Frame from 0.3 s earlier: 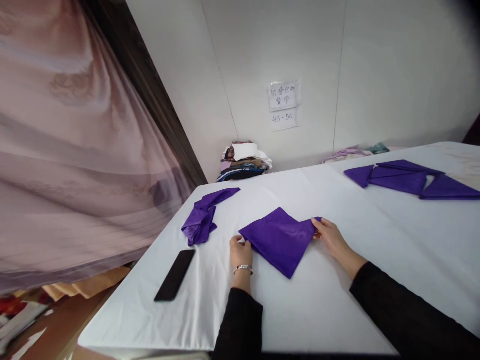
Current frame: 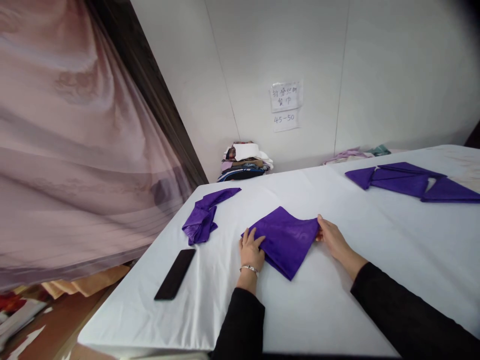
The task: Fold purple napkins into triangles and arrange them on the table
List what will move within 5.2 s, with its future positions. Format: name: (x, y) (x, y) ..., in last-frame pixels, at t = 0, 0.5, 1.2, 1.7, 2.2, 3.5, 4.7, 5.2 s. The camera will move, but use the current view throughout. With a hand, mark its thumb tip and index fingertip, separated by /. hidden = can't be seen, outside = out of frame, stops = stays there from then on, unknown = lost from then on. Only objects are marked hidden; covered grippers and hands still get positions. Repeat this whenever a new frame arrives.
purple napkin: (283, 241) (287, 250) (286, 238) (290, 237) (302, 259) (300, 258) (284, 158) (300, 246)
left hand: (260, 250)/(267, 237) (248, 235)/(253, 241) (231, 236)/(227, 232) (236, 238)/(236, 233) (246, 237)/(249, 235) (258, 224)/(260, 227) (191, 150)/(193, 147) (232, 291)/(242, 291)
right hand: (317, 217)/(315, 228) (320, 215)/(321, 229) (332, 215)/(333, 220) (340, 225)/(338, 224) (348, 224)/(342, 221) (321, 227)/(313, 221) (402, 104)/(387, 100) (401, 275)/(386, 266)

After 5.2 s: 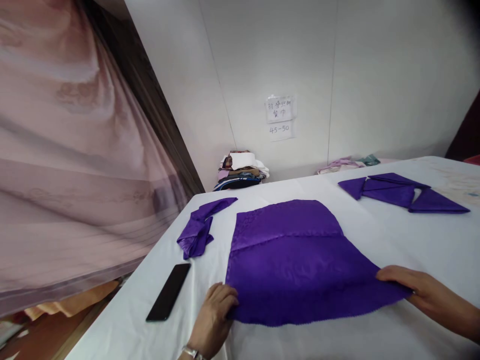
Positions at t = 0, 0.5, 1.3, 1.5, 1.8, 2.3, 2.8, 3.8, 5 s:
purple napkin: (296, 261) (295, 256) (288, 233) (288, 233) (287, 235) (284, 236) (283, 237) (282, 231) (288, 233)
left hand: (229, 310)/(240, 310) (233, 294)/(231, 292) (240, 223)/(239, 226) (239, 221)/(239, 226) (239, 222)/(239, 227) (238, 221)/(238, 225) (238, 220)/(238, 225) (266, 237)/(264, 229) (241, 247)/(235, 241)
right hand: (393, 289)/(379, 281) (382, 259)/(377, 260) (320, 210)/(322, 212) (320, 208)/(323, 211) (319, 209)/(321, 212) (319, 206)/(320, 210) (321, 206)/(322, 210) (284, 238)/(281, 225) (333, 250)/(330, 233)

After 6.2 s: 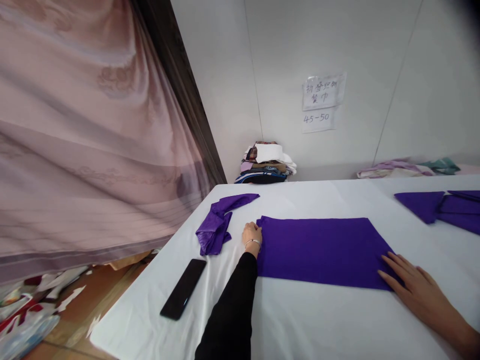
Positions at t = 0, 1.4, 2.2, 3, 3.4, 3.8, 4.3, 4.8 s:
purple napkin: (321, 251) (312, 245) (311, 246) (320, 247) (321, 249) (326, 252) (318, 248) (316, 248)
left hand: (259, 228)/(259, 230) (280, 230)/(269, 220) (280, 230)/(269, 220) (304, 257)/(289, 241) (264, 254)/(253, 242) unknown
right hand: (384, 279)/(379, 262) (310, 252)/(307, 234) (333, 263)/(328, 241) (367, 264)/(359, 248) (361, 265)/(352, 255) (305, 281)/(301, 257) (381, 271)/(368, 261) (379, 271)/(368, 260)

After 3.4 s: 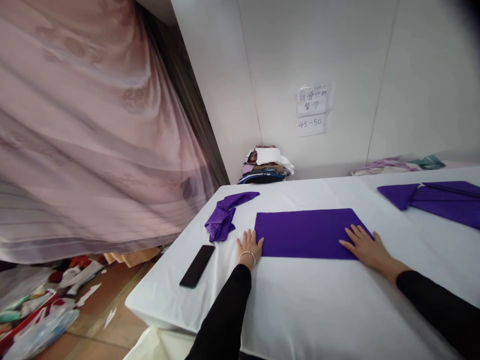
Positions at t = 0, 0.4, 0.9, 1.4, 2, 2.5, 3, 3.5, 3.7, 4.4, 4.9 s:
purple napkin: (311, 233) (313, 234) (309, 233) (307, 233) (302, 231) (307, 233) (309, 253) (321, 248) (321, 237) (331, 241) (334, 239)
right hand: (343, 244)/(337, 238) (295, 256)/(293, 240) (360, 249)/(352, 243) (358, 249)/(351, 242) (351, 241)/(352, 228) (308, 265)/(306, 245) (276, 308)/(272, 265) (302, 255)/(296, 249) (338, 228)/(335, 227) (357, 231)/(355, 228) (361, 230)/(358, 227)

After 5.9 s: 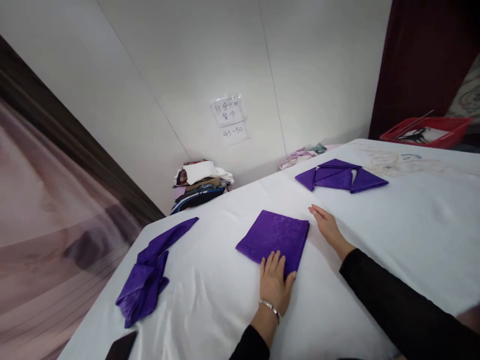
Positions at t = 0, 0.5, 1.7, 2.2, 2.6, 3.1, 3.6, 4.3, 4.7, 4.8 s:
left hand: (291, 273)/(285, 258) (287, 277)/(290, 281) (269, 249)/(266, 241) (244, 241)/(234, 238) (263, 247)/(252, 239) (264, 247)/(253, 238) (263, 246)/(253, 238) (286, 266)/(276, 247) (279, 278)/(284, 278) (267, 279)/(273, 281)
right hand: (311, 212)/(311, 206) (308, 218)/(307, 215) (284, 258)/(278, 243) unknown

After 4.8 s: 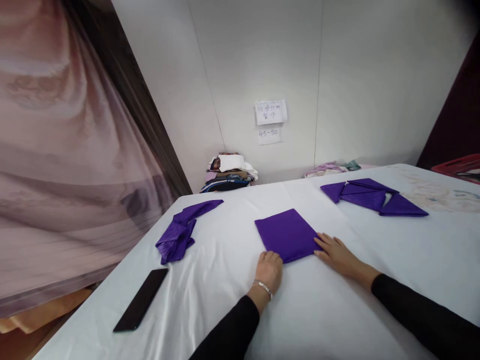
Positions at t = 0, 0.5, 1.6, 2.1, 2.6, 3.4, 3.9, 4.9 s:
purple napkin: (288, 235) (284, 238) (286, 242) (288, 240) (288, 250) (288, 256) (285, 259) (285, 249)
left hand: (277, 264)/(281, 267) (275, 262)/(274, 252) (285, 266)/(270, 248) (281, 265)/(271, 248) (250, 252)/(259, 247) (287, 276)/(276, 256) (273, 254)/(262, 242) (313, 282)/(310, 268)
right hand: (315, 254)/(312, 241) (294, 262)/(287, 243) (264, 218)/(263, 213) (296, 218)/(295, 215) (314, 236)/(313, 238) (261, 253)/(257, 240) (272, 235)/(270, 224) (326, 251)/(319, 243)

